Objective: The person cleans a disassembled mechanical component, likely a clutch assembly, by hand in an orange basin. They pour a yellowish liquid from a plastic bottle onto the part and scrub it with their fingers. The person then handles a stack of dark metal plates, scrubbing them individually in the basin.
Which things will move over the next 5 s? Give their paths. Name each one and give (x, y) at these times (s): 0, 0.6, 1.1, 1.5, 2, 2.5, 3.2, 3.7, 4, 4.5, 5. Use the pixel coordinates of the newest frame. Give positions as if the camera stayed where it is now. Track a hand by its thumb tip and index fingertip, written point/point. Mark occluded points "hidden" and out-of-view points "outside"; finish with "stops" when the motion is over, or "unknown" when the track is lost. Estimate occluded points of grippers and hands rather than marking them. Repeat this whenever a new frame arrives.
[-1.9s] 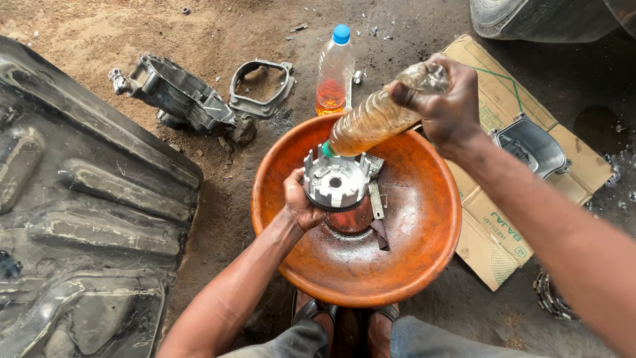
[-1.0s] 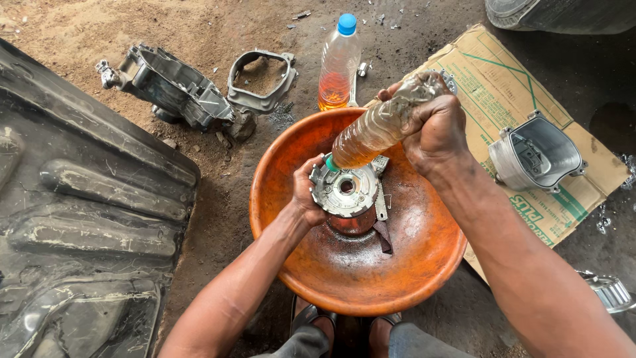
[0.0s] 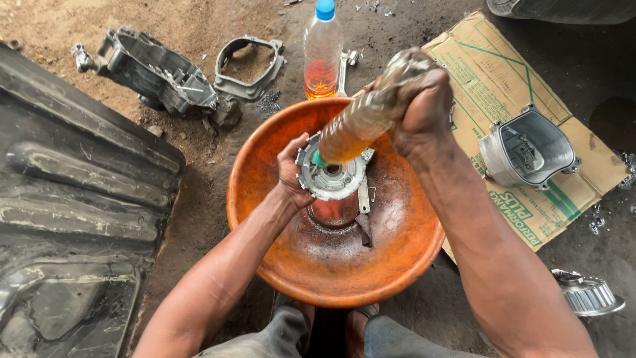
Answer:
clear plastic bottle with green cap: (370, 112) (343, 117) (340, 116) (357, 114) (376, 130) (373, 122) (372, 111) (369, 107) (366, 110) (377, 112) (374, 116)
silver clutch basket with dark gear: (331, 167) (331, 173) (325, 159) (325, 153) (336, 167) (340, 183) (338, 177) (335, 177) stops
left hand: (304, 135)/(330, 135) (308, 134)/(337, 139) (299, 126)/(326, 130) (303, 125)/(323, 128) (321, 130)/(346, 138) (321, 152)/(359, 163) (310, 153)/(354, 159) (305, 152)/(352, 160) (301, 152)/(351, 157) (301, 153)/(346, 158) (304, 151)/(338, 149)
right hand: (402, 80)/(401, 69) (367, 92)/(367, 67) (368, 80)/(359, 64) (379, 91)/(374, 58) (402, 105)/(395, 85) (401, 88)/(403, 75) (405, 85)/(404, 73) (399, 86)/(396, 72) (394, 90)/(399, 73) (401, 95)/(404, 73) (400, 92)/(401, 74)

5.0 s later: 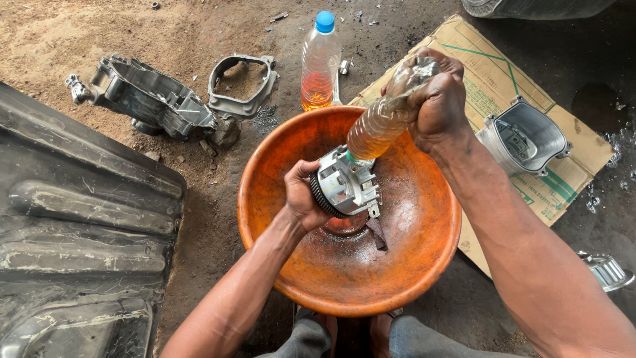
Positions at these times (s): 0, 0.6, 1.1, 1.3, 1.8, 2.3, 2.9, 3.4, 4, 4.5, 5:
clear plastic bottle with green cap: (388, 119) (388, 116) (385, 120) (380, 125) (370, 133) (363, 122) (362, 134) (381, 127) (419, 106) (456, 106) (468, 125)
silver clutch basket with dark gear: (344, 183) (336, 181) (327, 182) (321, 183) (318, 179) (324, 182) (325, 185) (323, 170) (330, 157) (328, 180) (340, 161)
left hand: (315, 160)/(347, 155) (305, 164)/(336, 154) (297, 167)/(328, 155) (288, 172)/(324, 148) (284, 166)/(322, 151) (292, 159)/(328, 149) (295, 157)/(336, 146) (299, 151)/(332, 142) (322, 151)/(315, 122) (326, 173)/(321, 143) (338, 157)/(327, 130)
right hand: (411, 95)/(412, 76) (413, 92)/(416, 75) (412, 88)/(413, 71) (410, 88)/(413, 74) (394, 91)/(395, 80) (392, 97)/(396, 77) (393, 103)/(391, 86) (407, 109)/(407, 85) (470, 90)/(462, 85) (481, 105)/(462, 109) (478, 107)/(456, 110)

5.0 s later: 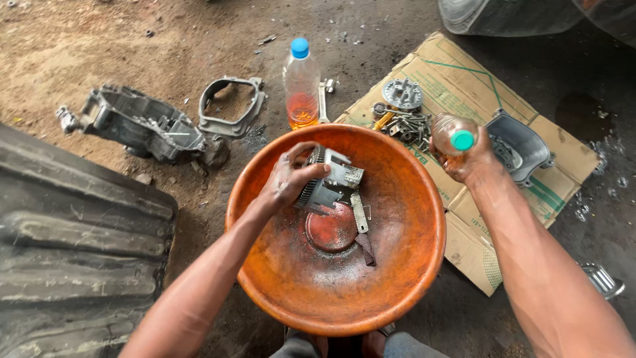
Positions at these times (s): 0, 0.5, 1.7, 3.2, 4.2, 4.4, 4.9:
clear plastic bottle with green cap: (453, 136) (452, 149) (451, 143) (300, 213) (242, 122) (239, 138) (225, 155)
silver clutch basket with dark gear: (322, 180) (368, 116) (487, 86) (446, 104) stops
small rectangular scrubbing brush: (351, 176) (351, 176) hidden hidden (305, 174) (306, 174) (314, 173)
left hand: (323, 173)/(314, 146) (385, 114)/(368, 83) (490, 104)/(496, 75) (292, 249)/(297, 188) (267, 131)/(253, 109) (259, 122)/(245, 97) (241, 140)/(236, 132)
right hand: (461, 119)/(441, 121) (457, 128)/(439, 135) (442, 125)/(434, 131) (291, 190)/(290, 198) (308, 173)/(313, 172) (310, 172)/(315, 173) (314, 175)/(320, 174)

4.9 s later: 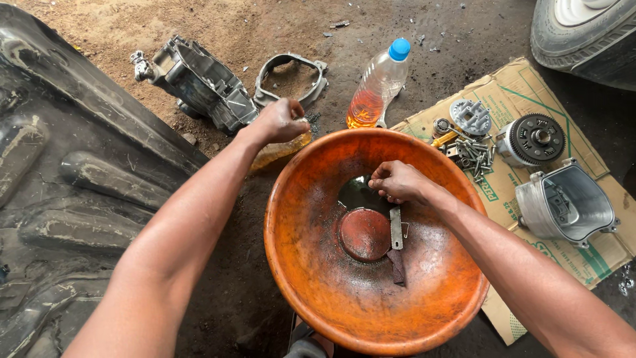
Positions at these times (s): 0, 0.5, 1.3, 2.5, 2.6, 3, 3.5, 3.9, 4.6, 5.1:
grey ring-shaped metal housing: (290, 81) (290, 81) (292, 79) (367, 150) (351, 185) (358, 215) (377, 201) (358, 206) (360, 212) (355, 212)
small rectangular scrubbing brush: (374, 183) (377, 184) (390, 187) (382, 197) (387, 195) (405, 189) (404, 201) (422, 178) (395, 192) (382, 194)
left hand: (305, 129)/(299, 118) (283, 134)/(301, 125) (284, 115)/(293, 105) (343, 164)/(357, 165) (368, 239)/(365, 216) (369, 265)/(366, 252) (388, 209)/(395, 207) (373, 191)/(380, 197) (377, 236)/(381, 218) (373, 239)/(379, 221)
right hand: (370, 184)/(374, 183) (371, 183)/(375, 183) (388, 194)/(394, 178) (379, 195)/(381, 183) (383, 202)/(386, 197) (402, 191)/(408, 179) (395, 210)/(404, 203) (415, 180)/(417, 181) (387, 192)/(392, 192) (377, 195)/(389, 195)

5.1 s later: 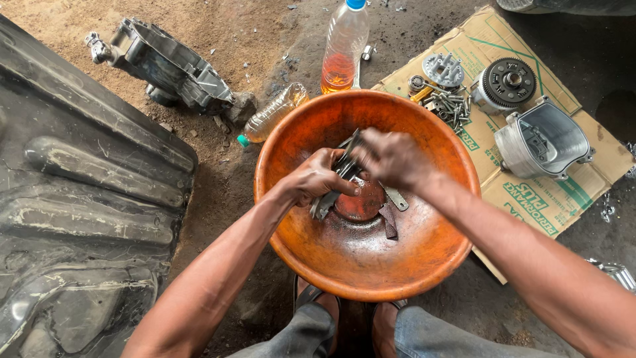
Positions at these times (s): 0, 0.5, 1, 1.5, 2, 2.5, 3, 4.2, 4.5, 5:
grey ring-shaped metal housing: (338, 176) (327, 173) (336, 166) (343, 162) (343, 170) (348, 170) (340, 165) (336, 156) (335, 158) (338, 162)
small rectangular scrubbing brush: (359, 149) (387, 131) (381, 160) (402, 115) (357, 151) (368, 142) (380, 150) (362, 134) (357, 155) (391, 119)
left hand: (355, 193)/(360, 176) (341, 189)/(342, 164) (325, 194)/(351, 153) (350, 193)/(357, 166) (349, 198)/(360, 172) (344, 195)/(358, 164) (346, 181)/(353, 159) (357, 164)/(356, 143) (356, 174)/(358, 143) (345, 158)/(352, 150)
right hand: (355, 151)/(366, 151) (378, 133)/(384, 126) (376, 165)/(382, 151) (399, 117)/(400, 108) (358, 161)/(356, 153) (367, 150)/(367, 139) (374, 148)/(382, 137) (359, 135)/(367, 136) (351, 164)/(355, 157) (386, 127)/(393, 133)

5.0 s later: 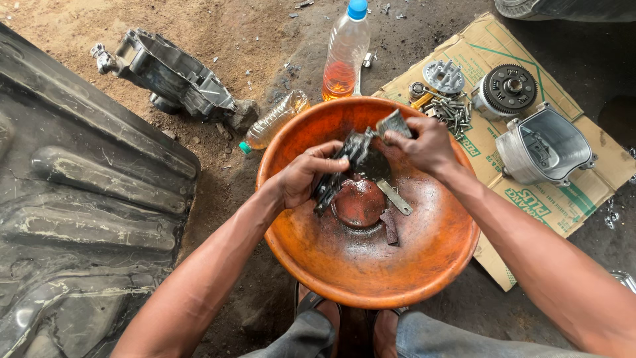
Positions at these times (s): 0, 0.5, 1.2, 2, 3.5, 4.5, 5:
grey ring-shaped metal housing: (341, 169) (330, 178) (332, 190) (337, 180) (340, 189) (354, 196) (348, 201)
small rectangular scrubbing brush: (394, 126) (371, 166) (360, 157) (378, 148) (377, 141) (391, 143) (376, 163)
left hand: (348, 165)/(355, 157) (343, 197)/(342, 158) (349, 205)/(365, 182) (332, 200)/(344, 186) (352, 192)/(357, 172) (342, 228)/(371, 184) (376, 198)/(375, 187)
right hand: (389, 134)/(396, 141) (372, 179)/(376, 174) (366, 167)/(355, 161) (376, 154)/(378, 140) (376, 148)/(379, 143) (390, 150)/(394, 144) (377, 171)/(378, 164)

